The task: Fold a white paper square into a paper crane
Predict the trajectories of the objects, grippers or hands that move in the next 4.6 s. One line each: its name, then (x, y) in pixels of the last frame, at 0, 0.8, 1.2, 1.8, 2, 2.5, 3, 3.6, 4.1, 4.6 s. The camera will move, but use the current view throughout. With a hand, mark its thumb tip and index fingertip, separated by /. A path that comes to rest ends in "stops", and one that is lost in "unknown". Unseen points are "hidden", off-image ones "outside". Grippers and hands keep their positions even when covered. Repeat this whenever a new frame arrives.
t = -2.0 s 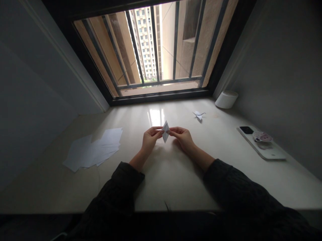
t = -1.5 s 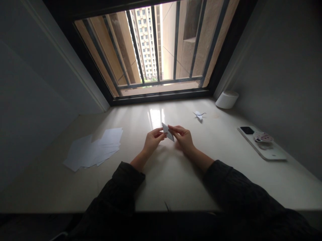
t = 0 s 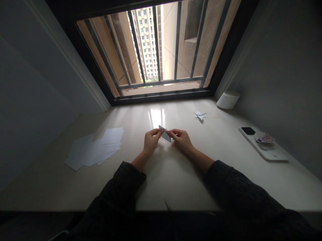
diamond-shaped folded white paper: (165, 134) (167, 136) (165, 136) (166, 135) (167, 135) (165, 136) (169, 130) (167, 131) (166, 132) (169, 127)
right hand: (168, 132)/(166, 135) (165, 136)/(167, 141) (164, 138)/(167, 143) (165, 136)/(169, 142) (166, 134)/(169, 141) (163, 138)/(167, 142) (169, 130)/(167, 132) (168, 131)/(167, 135) (168, 132)/(167, 137) (171, 129)/(170, 133)

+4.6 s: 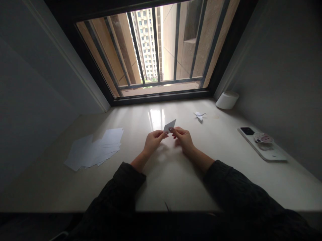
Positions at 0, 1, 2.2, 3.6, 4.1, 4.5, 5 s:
left hand: (167, 132)/(168, 134) (162, 131)/(162, 136) (162, 130)/(164, 132) (167, 134)/(167, 131) (166, 133)/(166, 131) (167, 133)/(165, 129) (166, 132)/(164, 128)
right hand: (171, 129)/(169, 133) (168, 135)/(165, 128) (167, 136)/(165, 128) (169, 134)/(167, 128) stops

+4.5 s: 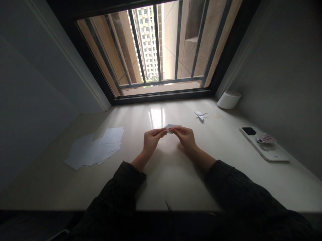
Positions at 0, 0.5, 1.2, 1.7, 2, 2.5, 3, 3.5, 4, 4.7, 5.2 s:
right hand: (171, 130)/(170, 129) (170, 132)/(170, 127) (171, 130)/(172, 127) (172, 129)/(173, 127) (172, 130)/(172, 127) (172, 129)/(172, 126) (173, 129)/(174, 128) (171, 130)/(173, 130) (173, 129)/(174, 126) (172, 130)/(173, 125) (173, 129)/(180, 130)

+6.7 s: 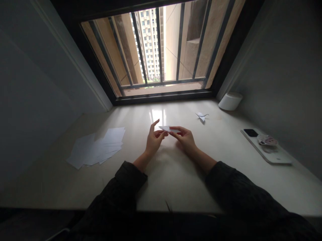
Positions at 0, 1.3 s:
left hand: (167, 132)/(161, 122) (169, 133)/(169, 131)

